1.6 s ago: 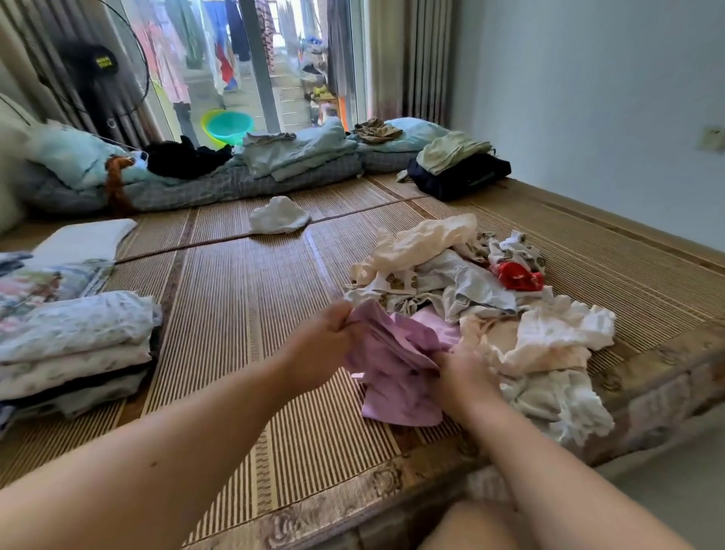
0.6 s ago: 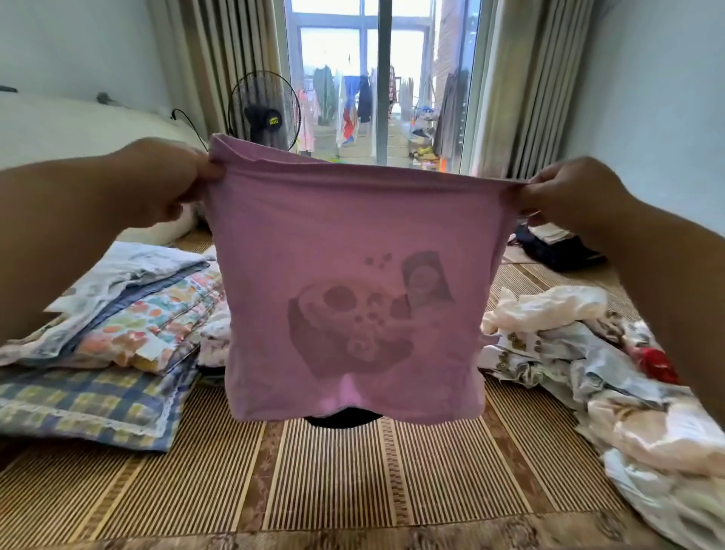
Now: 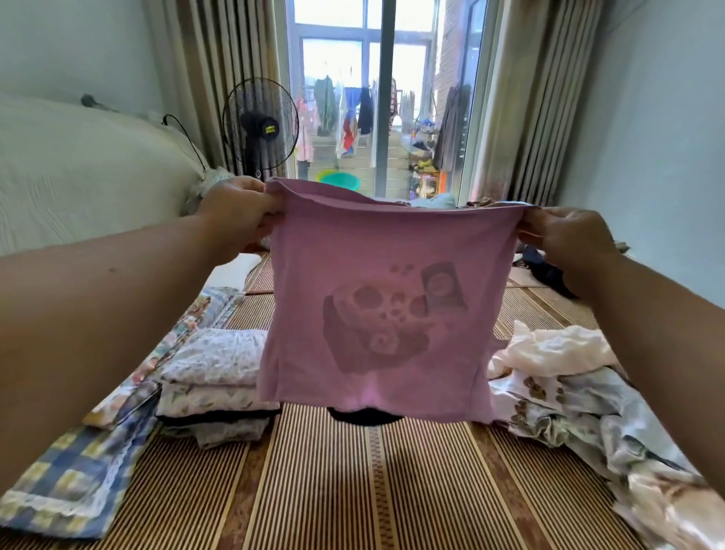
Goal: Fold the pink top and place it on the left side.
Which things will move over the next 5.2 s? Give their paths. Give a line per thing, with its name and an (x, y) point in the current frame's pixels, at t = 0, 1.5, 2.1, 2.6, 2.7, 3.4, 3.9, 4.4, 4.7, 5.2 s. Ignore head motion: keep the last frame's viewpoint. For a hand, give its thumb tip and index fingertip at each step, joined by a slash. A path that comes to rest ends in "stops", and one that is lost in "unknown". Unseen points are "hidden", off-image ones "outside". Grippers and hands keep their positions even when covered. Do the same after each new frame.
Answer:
pink polo top with navy collar: (383, 304) outside (380, 529) (373, 526) (373, 523) (389, 524) (385, 503) (386, 483) stops
left hand: (289, 209)/(278, 202) (314, 483)/(301, 438) (308, 459)/(291, 441) (265, 425)/(272, 432) (267, 436)/(272, 431) (349, 435)/(341, 402) (349, 392)/(335, 371) (344, 379)/(340, 391) (343, 381)/(340, 394) (373, 395)/(367, 388)
right hand: (522, 210)/(512, 216) (446, 473)/(459, 435) (440, 452)/(452, 424) (451, 432)/(451, 422) (468, 417)/(455, 417) (416, 448)/(423, 409) (403, 386)/(412, 383) (413, 396)/(406, 392) (415, 389)/(405, 386) (412, 400)/(403, 383)

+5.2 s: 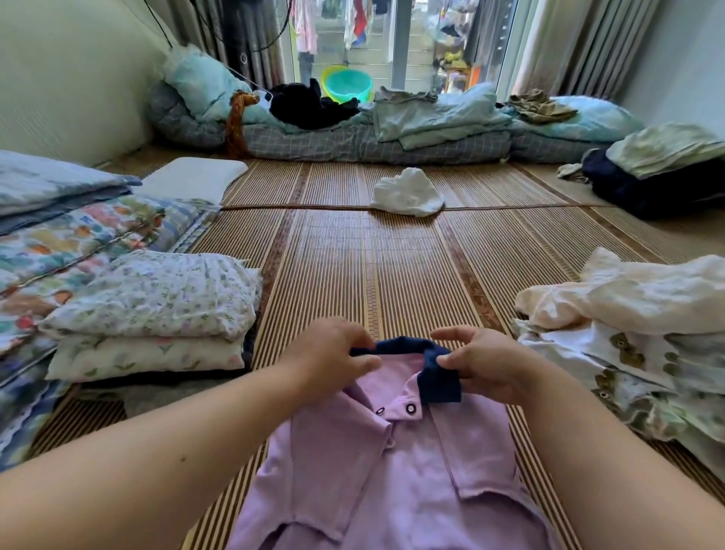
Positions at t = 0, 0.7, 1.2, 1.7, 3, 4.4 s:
pink polo top with navy collar: (397, 476) (392, 473) (389, 462) (375, 498) outside hidden
left hand: (380, 356)/(372, 344) (321, 358)/(337, 335) (319, 359)/(322, 359) (308, 332)/(308, 317) outside outside
right hand: (437, 362)/(426, 337) (438, 347)/(401, 322) (432, 375)/(437, 367) (482, 325)/(497, 339) outside outside

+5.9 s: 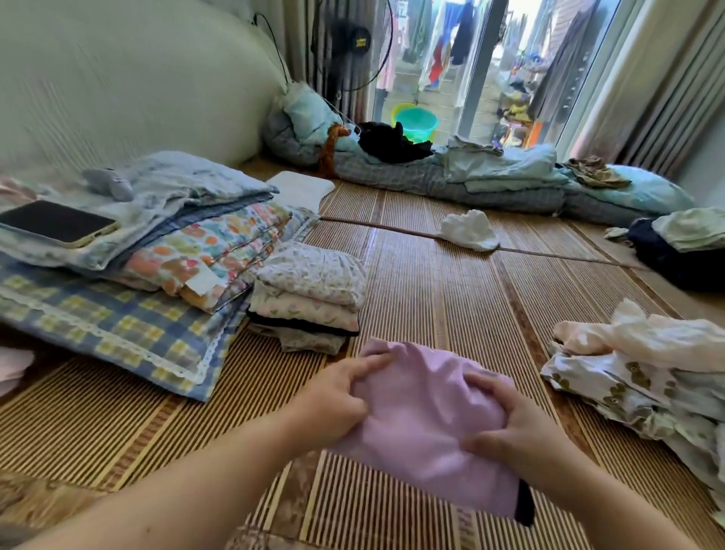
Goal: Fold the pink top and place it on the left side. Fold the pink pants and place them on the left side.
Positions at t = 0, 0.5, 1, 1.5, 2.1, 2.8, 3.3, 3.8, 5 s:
pink polo top with navy collar: (431, 425) (315, 256) (310, 269) stops
pale pink pants: outside outside outside outside outside outside (515, 397) (482, 444) (541, 511)
left hand: (361, 411)/(397, 352) (278, 240)/(290, 226) (307, 262)/(305, 235) (619, 471)/(643, 415) outside outside (476, 155)/(436, 178) (456, 243)/(532, 254) (719, 231)/(705, 322)
right hand: (461, 453)/(454, 378) (336, 254)/(343, 223) (338, 273)/(361, 236) (615, 477)/(645, 414) outside outside outside/(684, 306) (714, 302)/(659, 257) (629, 246)/(625, 268)

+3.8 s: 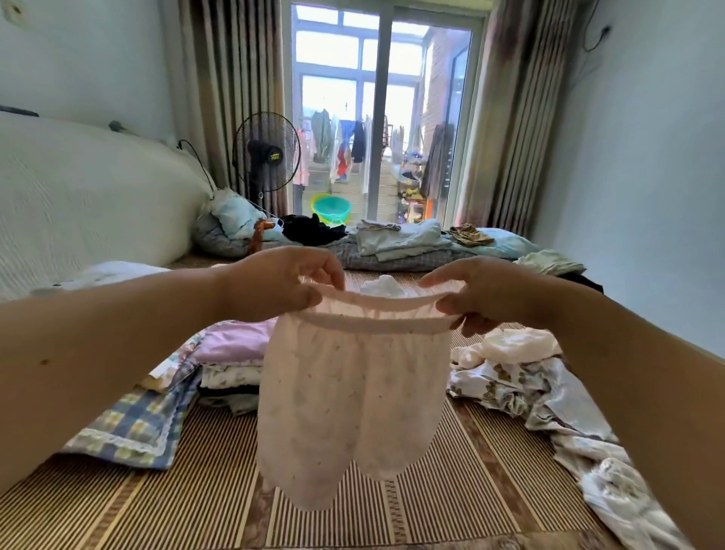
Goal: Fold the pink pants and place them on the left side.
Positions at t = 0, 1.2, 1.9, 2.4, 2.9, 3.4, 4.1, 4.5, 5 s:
pale pink pants: (353, 391) (382, 412) (387, 432) (393, 364) (373, 489) (370, 468) (369, 459) (278, 322) (261, 343)
left hand: (323, 296)/(348, 295) (414, 276)/(416, 310) (384, 324)/(378, 332) (367, 372)/(357, 372) (359, 520)/(354, 536) (350, 419)/(326, 407) (323, 451)/(340, 418) (240, 316)/(247, 288) (249, 327)/(237, 312)
right hand: (439, 305)/(417, 289) (389, 286)/(399, 296) (425, 317)/(421, 324) (422, 369)/(420, 368) (405, 512)/(385, 504) (393, 419)/(402, 401) (377, 444)/(372, 411) (293, 325)/(295, 289) (264, 332)/(278, 309)

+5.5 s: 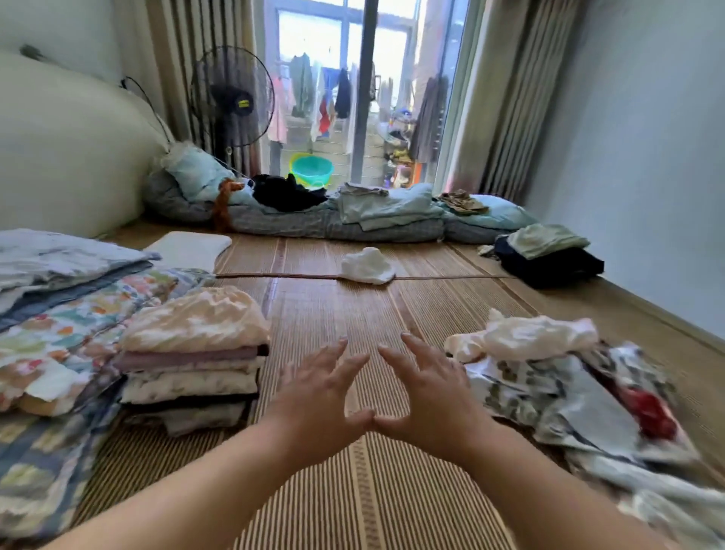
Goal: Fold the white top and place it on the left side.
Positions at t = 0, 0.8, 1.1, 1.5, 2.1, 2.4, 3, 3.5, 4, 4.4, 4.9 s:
white top with small floral print: (668, 499) outside outside (682, 459) (411, 510) (371, 484) (442, 501) (361, 511) (363, 520) (362, 524) (373, 488)
left hand: (379, 405)/(369, 339) outside/(671, 535) outside/(689, 488) (616, 391)/(632, 419) (447, 298)/(443, 334) (372, 269)/(381, 301) (232, 307)/(246, 333) (297, 395)/(287, 415) (269, 433)/(259, 444) (338, 418)/(331, 419) (346, 391)/(341, 389)
right hand: (366, 415)/(379, 335) outside outside outside (479, 498)/(444, 461) (459, 506)/(448, 532) (612, 330)/(599, 370) (455, 379)/(454, 389) (448, 435)/(452, 440) (413, 422)/(415, 422) (410, 386)/(415, 384)

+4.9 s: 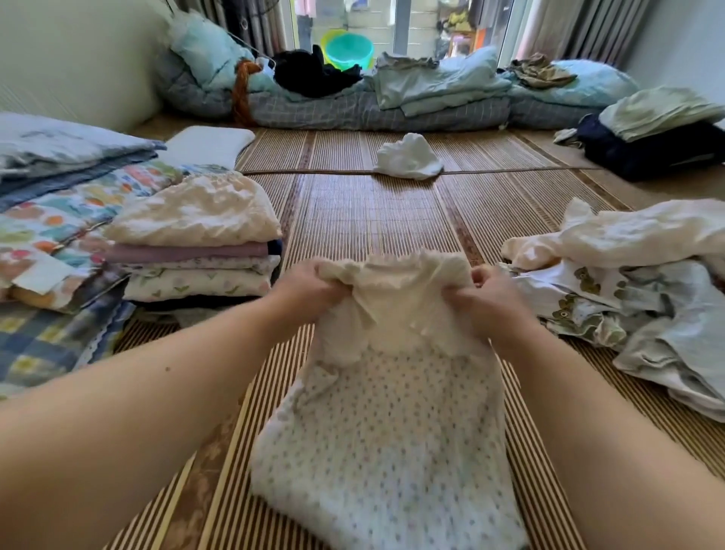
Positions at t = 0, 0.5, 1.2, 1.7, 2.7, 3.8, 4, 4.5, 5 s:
white top with small floral print: (391, 397) (467, 250) (405, 415) (410, 490) (396, 492) (395, 476) (395, 479) (285, 324) (198, 209)
left hand: (358, 291)/(355, 289) (290, 27)/outside (347, 297)/(325, 305) (314, 544)/(329, 540) outside/(380, 507) (363, 473)/(328, 398) (354, 484)/(343, 380) (228, 332)/(239, 271) (169, 204)/(157, 177)
right hand: (441, 287)/(449, 284) (721, 46)/outside (469, 293)/(473, 297) outside outside/(378, 539) (415, 483)/(437, 408) (419, 493)/(421, 403) (328, 329)/(318, 244) (197, 202)/(224, 164)

